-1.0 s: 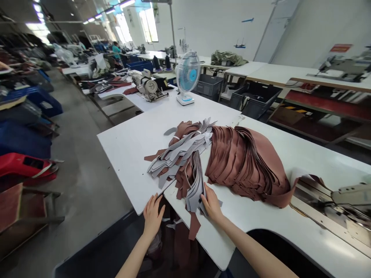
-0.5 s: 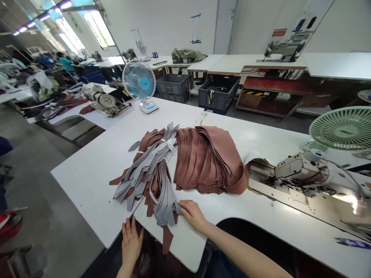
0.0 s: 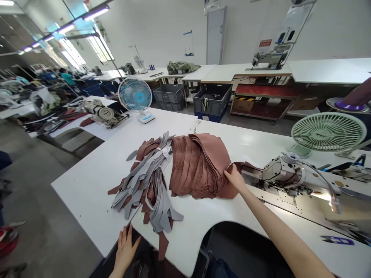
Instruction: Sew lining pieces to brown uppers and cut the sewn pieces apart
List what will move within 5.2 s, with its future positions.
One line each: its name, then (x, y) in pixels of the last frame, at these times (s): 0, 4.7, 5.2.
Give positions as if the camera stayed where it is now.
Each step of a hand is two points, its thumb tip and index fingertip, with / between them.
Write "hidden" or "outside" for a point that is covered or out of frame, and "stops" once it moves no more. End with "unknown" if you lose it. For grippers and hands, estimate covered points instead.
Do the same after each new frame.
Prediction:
stack of sewn brown uppers: (200, 166) outside outside
left hand: (137, 238)/(130, 227) outside outside

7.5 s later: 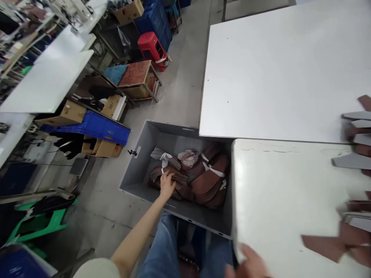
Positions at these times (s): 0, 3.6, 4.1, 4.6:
large bundle of brown uppers with white ties: (209, 178) (271, 147) (301, 96) (282, 114)
left hand: (174, 181)/(175, 173) (311, 148)/(338, 152) (334, 129)/(353, 145) (261, 118)/(242, 97)
right hand: (216, 239)/(217, 225) (244, 103)/(243, 100) (299, 90)/(287, 77) (279, 137)/(293, 117)

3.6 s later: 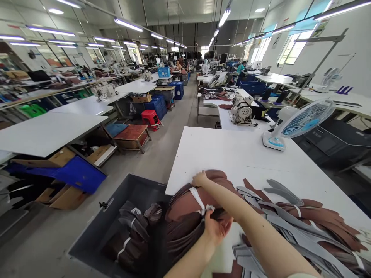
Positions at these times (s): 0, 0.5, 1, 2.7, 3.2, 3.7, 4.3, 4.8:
large bundle of brown uppers with white ties: (197, 208) (201, 187) (204, 190) (224, 194) (219, 189) stops
dark-handled scissors: hidden hidden hidden hidden hidden outside (221, 212) (234, 225)
left hand: (214, 211)/(222, 213) (217, 201)/(225, 210) (199, 190)/(191, 176) (207, 199)/(200, 187) (217, 191)/(212, 172) (207, 181)/(204, 170) (206, 190)/(204, 176) (207, 194)/(206, 178)
right hand: (192, 180)/(193, 177) (205, 182)/(203, 174) (209, 202)/(215, 190) unknown

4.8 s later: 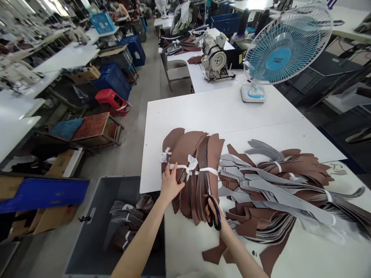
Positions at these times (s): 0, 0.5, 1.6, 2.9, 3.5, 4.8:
dark-handled scissors: (212, 207) hidden (205, 181) (183, 178) (182, 176) (192, 199)
left hand: (181, 182)/(177, 164) (189, 182)/(188, 171) (191, 173)/(186, 160) (170, 158)/(171, 159) (163, 161)/(166, 158) unknown

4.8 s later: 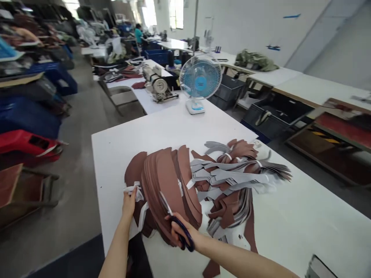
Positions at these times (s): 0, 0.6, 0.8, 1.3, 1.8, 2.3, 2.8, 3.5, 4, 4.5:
dark-handled scissors: (176, 224) (273, 252) (291, 273) outside (320, 275) (286, 235) (288, 226) (258, 206) (255, 201) (252, 196)
bundle of brown and grey lining strips: (238, 182) (238, 182) (236, 177) (242, 186) (263, 224) (270, 227) (283, 226) (304, 210) stops
bundle of brown and grey lining strips: (238, 166) (238, 166) (238, 166) (238, 166) (238, 166) (238, 166) (238, 166) (237, 168) (242, 174) (244, 172)
right hand: (172, 222)/(166, 221) (274, 239)/(259, 235) (297, 260)/(272, 249) outside/(307, 274) (326, 265)/(300, 254) (293, 224)/(269, 222) (291, 216)/(276, 218) (263, 195)/(247, 199) unknown

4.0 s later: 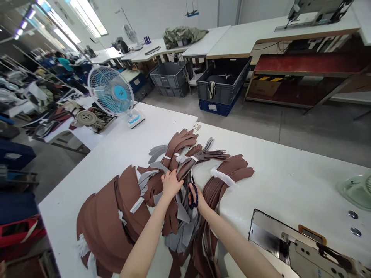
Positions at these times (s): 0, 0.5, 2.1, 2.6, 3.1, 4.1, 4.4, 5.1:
dark-handled scissors: (194, 193) (191, 189) (209, 199) (190, 182) (181, 172) (181, 177) (172, 182) (172, 175)
bundle of brown and grey lining strips: (183, 170) (181, 169) (188, 184) (187, 177) stops
left hand: (180, 178)/(176, 170) (178, 176)/(175, 171) (186, 192)/(186, 183) (171, 159)/(174, 151) (173, 157)/(178, 154) (159, 163)/(161, 156) (162, 160)/(165, 155) (166, 157)/(167, 158)

